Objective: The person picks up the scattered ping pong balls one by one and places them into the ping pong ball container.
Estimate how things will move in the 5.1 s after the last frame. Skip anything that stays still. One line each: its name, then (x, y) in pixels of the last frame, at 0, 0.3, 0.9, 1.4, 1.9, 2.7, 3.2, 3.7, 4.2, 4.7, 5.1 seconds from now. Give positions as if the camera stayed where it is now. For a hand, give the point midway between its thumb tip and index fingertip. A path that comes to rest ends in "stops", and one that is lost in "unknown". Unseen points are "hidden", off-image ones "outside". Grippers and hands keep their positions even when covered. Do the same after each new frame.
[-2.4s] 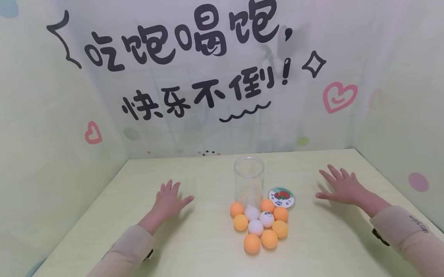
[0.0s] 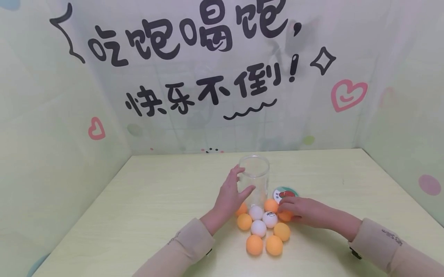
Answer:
orange ping pong ball: (285, 214) (288, 205) (278, 159) (257, 158) (255, 187) stops
right hand: (278, 217) (282, 207) (272, 165) (251, 162) (248, 166) (272, 169) (281, 201) (275, 229) (274, 233) (271, 233) (270, 233)

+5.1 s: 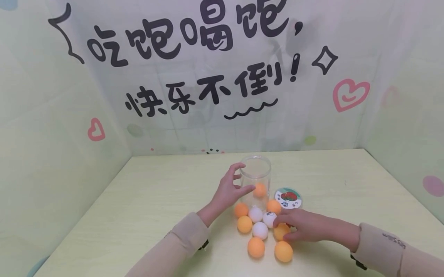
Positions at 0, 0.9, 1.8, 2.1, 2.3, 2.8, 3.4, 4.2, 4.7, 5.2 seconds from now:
yellow-orange ping pong ball: (282, 232) (283, 214) (278, 171) (274, 161) (273, 158) (263, 158) (258, 197) stops
yellow-orange ping pong ball: (283, 252) (283, 252) (283, 252) (283, 252) (283, 252) (283, 252) (283, 252) (283, 252) (284, 233) (284, 232)
right hand: (272, 234) (276, 217) (269, 176) (266, 166) (264, 163) (255, 163) (259, 158) (272, 207) (275, 240) (276, 241)

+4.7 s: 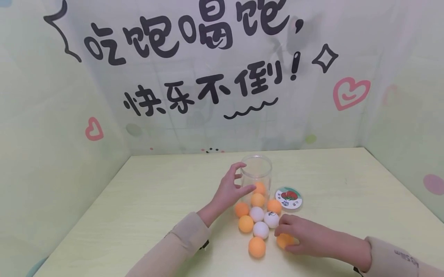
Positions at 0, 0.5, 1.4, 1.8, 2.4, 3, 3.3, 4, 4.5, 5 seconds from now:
yellow-orange ping pong ball: (285, 240) (285, 240) (289, 239) (289, 228) (284, 207) (276, 183) (270, 172) (263, 164) (252, 188) (252, 188)
right hand: (275, 243) (276, 243) (278, 242) (277, 233) (274, 211) (266, 188) (261, 175) (255, 165) (254, 166) (258, 164)

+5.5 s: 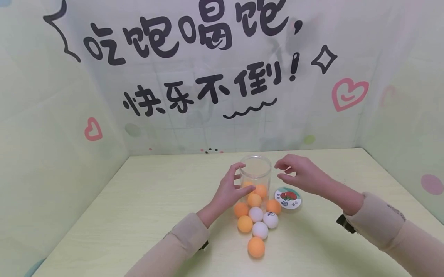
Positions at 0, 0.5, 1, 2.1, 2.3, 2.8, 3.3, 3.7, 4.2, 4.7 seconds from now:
orange ping pong ball: (273, 207) (273, 207) (272, 208) (273, 206) (272, 206) (273, 204) (276, 199) (278, 192) (282, 177) (280, 165)
right hand: (271, 174) (267, 202) (265, 208) (263, 208) (264, 208) (264, 206) (268, 200) (270, 194) (274, 181) (272, 169)

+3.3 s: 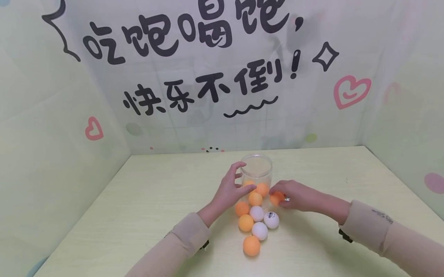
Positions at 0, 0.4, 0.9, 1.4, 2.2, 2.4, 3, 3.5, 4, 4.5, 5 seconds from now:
orange ping pong ball: (277, 199) (279, 191) (283, 176) (281, 165) (267, 159) (265, 160) (262, 189) stops
right hand: (269, 199) (270, 194) (275, 180) (272, 168) (259, 162) (257, 163) (260, 167) (262, 196) (263, 222) stops

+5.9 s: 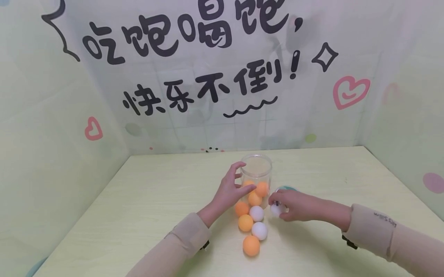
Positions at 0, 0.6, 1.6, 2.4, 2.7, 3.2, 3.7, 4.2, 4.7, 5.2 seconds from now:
white ping pong ball with logo: (277, 209) (279, 192) (275, 171) (265, 163) (259, 165) (256, 177) stops
right hand: (269, 210) (270, 194) (267, 175) (256, 165) (254, 164) (257, 167) (258, 197) (254, 228) (254, 233) (257, 234)

